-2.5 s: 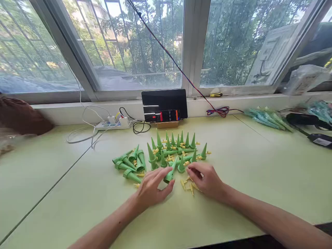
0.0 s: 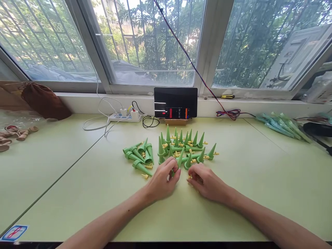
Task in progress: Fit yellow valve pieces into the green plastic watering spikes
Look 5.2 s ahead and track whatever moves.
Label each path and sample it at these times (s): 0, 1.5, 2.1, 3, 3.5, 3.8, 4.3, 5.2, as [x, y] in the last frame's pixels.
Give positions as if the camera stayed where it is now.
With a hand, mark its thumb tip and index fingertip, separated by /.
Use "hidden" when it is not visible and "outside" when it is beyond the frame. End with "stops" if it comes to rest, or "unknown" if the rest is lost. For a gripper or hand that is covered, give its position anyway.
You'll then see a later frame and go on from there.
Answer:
green plastic watering spike: [177, 165] [180, 169] [181, 169] [181, 170] [181, 171] [181, 172] [181, 172] [181, 174]
left hand: [178, 170]/[175, 175] [181, 173]/[181, 167] [182, 171]/[180, 170] [184, 168]/[182, 171] [185, 169]/[183, 171] [185, 169]/[182, 171] [185, 170]/[183, 172] [186, 172]/[183, 175]
right hand: [191, 179]/[192, 180] [192, 178]/[192, 183] [194, 171]/[191, 174] [195, 169]/[191, 170] [192, 172]/[188, 174] [192, 172]/[189, 175] [191, 173]/[189, 176] [190, 174]/[191, 180]

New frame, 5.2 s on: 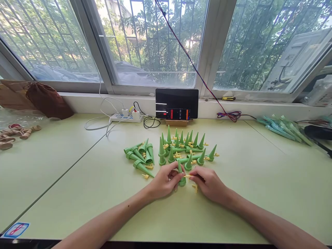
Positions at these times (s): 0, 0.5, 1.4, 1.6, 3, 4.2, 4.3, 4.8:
green plastic watering spike: [181, 175] [181, 175] [181, 176] [182, 175] [182, 182] stops

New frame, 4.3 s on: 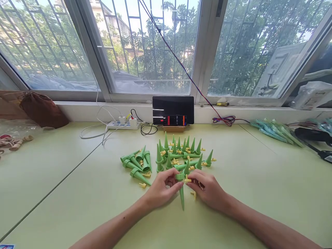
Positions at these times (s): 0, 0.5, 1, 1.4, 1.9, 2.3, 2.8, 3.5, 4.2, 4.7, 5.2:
left hand: [185, 182]/[180, 181] [186, 185]/[181, 185] [185, 186]/[179, 187] [186, 186]/[181, 187] [184, 181]/[179, 185] [184, 182]/[177, 187] [186, 186]/[178, 187] [183, 179]/[179, 185] [185, 186]/[178, 188] [186, 192]/[182, 188] [187, 191]/[182, 189]
right hand: [188, 181]/[189, 185] [189, 182]/[193, 189] [189, 182]/[195, 192] [190, 181]/[198, 193] [189, 181]/[189, 187] [189, 181]/[191, 189] [191, 180]/[196, 193] [190, 179]/[190, 185] [190, 182]/[193, 190] [191, 181]/[199, 192] [191, 180]/[201, 192]

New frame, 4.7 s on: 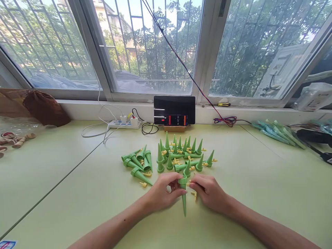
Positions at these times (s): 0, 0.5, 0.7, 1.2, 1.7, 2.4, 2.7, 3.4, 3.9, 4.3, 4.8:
green plastic watering spike: [184, 194] [184, 194] [183, 189] [183, 190] [183, 190] [183, 188] [183, 186] [183, 189] [184, 191] [184, 190] [184, 187]
left hand: [187, 192]/[182, 188] [187, 191]/[182, 189] [185, 184]/[182, 183] [183, 183]/[181, 183] [183, 184]/[181, 184] [183, 180]/[183, 182] [183, 179]/[182, 181] [183, 181]/[183, 182] [185, 183]/[182, 187] [185, 182]/[183, 185] [185, 179]/[182, 181]
right hand: [191, 181]/[199, 193] [192, 180]/[202, 192] [190, 179]/[194, 187] [191, 179]/[191, 185] [191, 180]/[191, 188] [191, 177]/[191, 185] [192, 178]/[189, 182] [192, 179]/[192, 185] [193, 179]/[197, 190] [193, 177]/[199, 190] [192, 178]/[189, 181]

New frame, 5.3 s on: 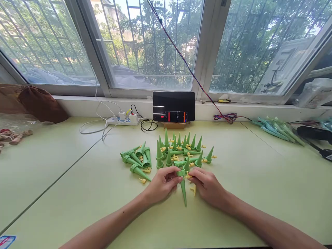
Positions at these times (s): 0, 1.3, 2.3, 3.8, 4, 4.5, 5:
left hand: [184, 177]/[181, 180] [184, 178]/[180, 180] [184, 180]/[180, 185] [184, 183]/[181, 188] [182, 179]/[179, 184] [181, 178]/[179, 181] [181, 179]/[181, 180]
right hand: [191, 176]/[190, 183] [191, 175]/[189, 181] [191, 176]/[196, 187] [190, 178]/[198, 191] [189, 177]/[190, 185] [188, 177]/[188, 183] [188, 178]/[191, 187]

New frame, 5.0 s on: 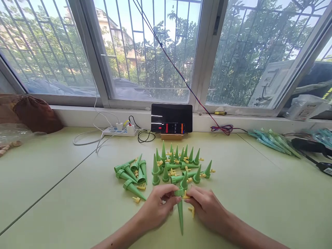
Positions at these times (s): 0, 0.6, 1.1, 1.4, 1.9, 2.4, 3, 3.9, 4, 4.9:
green plastic watering spike: [180, 208] [181, 208] [181, 202] [182, 204] [182, 202] [180, 204] [177, 202] [175, 205] stops
left hand: [180, 196]/[179, 197] [183, 197]/[181, 202] [182, 193]/[180, 197] [182, 195]/[179, 199] [183, 194]/[180, 198] [182, 190]/[182, 187] [182, 193]/[179, 184] [177, 190]/[179, 195] [178, 193]/[180, 198] [177, 195]/[179, 202]
right hand: [187, 195]/[190, 206] [189, 195]/[194, 210] [189, 192]/[188, 200] [190, 193]/[190, 203] [191, 192]/[193, 204] [186, 194]/[194, 207] [187, 192]/[193, 203] [195, 189]/[202, 197] [196, 196]/[203, 202] [201, 202]/[200, 206]

